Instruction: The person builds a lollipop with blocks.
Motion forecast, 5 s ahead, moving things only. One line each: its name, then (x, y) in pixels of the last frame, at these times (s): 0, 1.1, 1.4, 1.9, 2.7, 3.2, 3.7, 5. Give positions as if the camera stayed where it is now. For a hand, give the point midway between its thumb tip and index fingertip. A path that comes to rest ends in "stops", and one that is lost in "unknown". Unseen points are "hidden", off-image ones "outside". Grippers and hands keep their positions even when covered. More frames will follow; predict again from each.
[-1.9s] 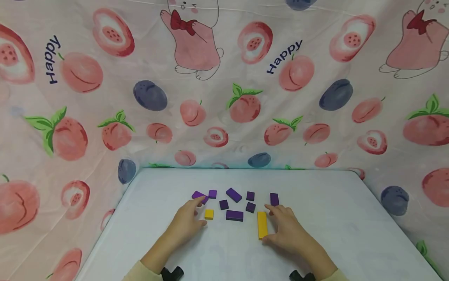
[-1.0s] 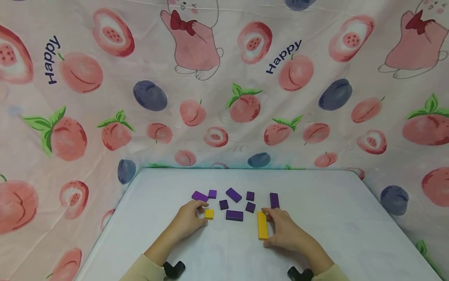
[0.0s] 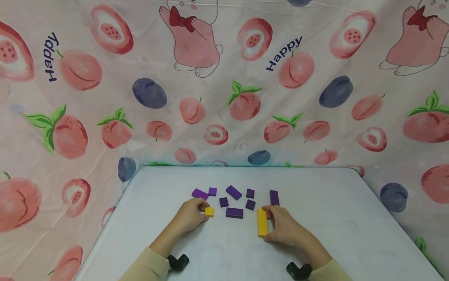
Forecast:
small yellow cube block: (209, 212) (212, 215) (214, 216) (218, 222) (224, 224) (226, 225) (226, 225) (231, 225)
long yellow block: (262, 222) (256, 231) (253, 235) (247, 240) (241, 245) (239, 247) stops
left hand: (211, 212) (213, 215) (215, 218) (220, 222) (225, 225) (227, 225) (227, 224) (230, 225)
right hand: (263, 224) (256, 231) (252, 235) (246, 241) (240, 246) stops

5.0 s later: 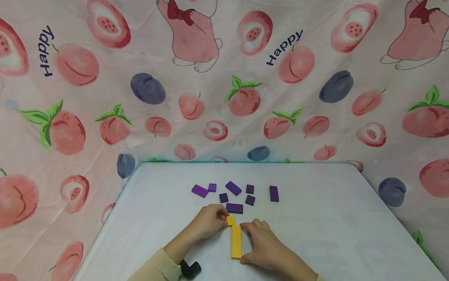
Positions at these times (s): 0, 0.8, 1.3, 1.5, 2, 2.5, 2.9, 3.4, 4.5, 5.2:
left hand: (230, 220) (232, 221) (233, 221) (233, 221) (233, 221) (232, 220) (230, 217) (229, 209) stops

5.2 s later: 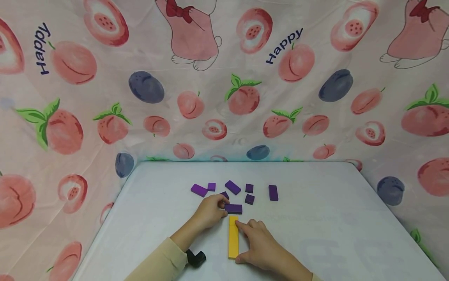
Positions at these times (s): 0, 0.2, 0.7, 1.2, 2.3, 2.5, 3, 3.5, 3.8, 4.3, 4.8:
left hand: (230, 208) (230, 209) (230, 211) (230, 212) (228, 212) (229, 214) (233, 220) (234, 222) stops

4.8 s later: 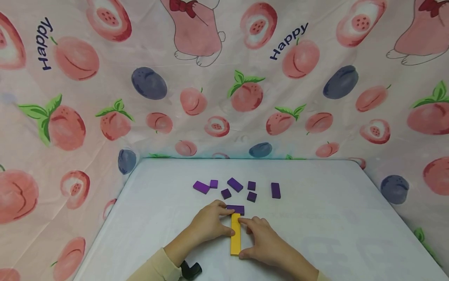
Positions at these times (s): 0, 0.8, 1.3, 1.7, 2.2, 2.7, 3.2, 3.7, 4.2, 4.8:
right hand: (238, 238) (245, 221) (249, 212) (253, 207) (255, 201) (256, 197) (256, 196) (255, 196) (255, 197) (250, 198)

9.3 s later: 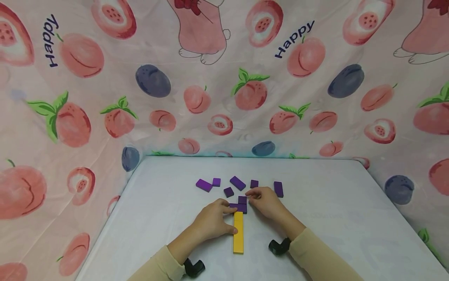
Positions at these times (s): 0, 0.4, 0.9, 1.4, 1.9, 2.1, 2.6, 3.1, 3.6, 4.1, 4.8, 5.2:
right hand: (248, 198) (254, 197) (261, 195) (268, 194) (274, 193) (277, 193) (281, 192) stops

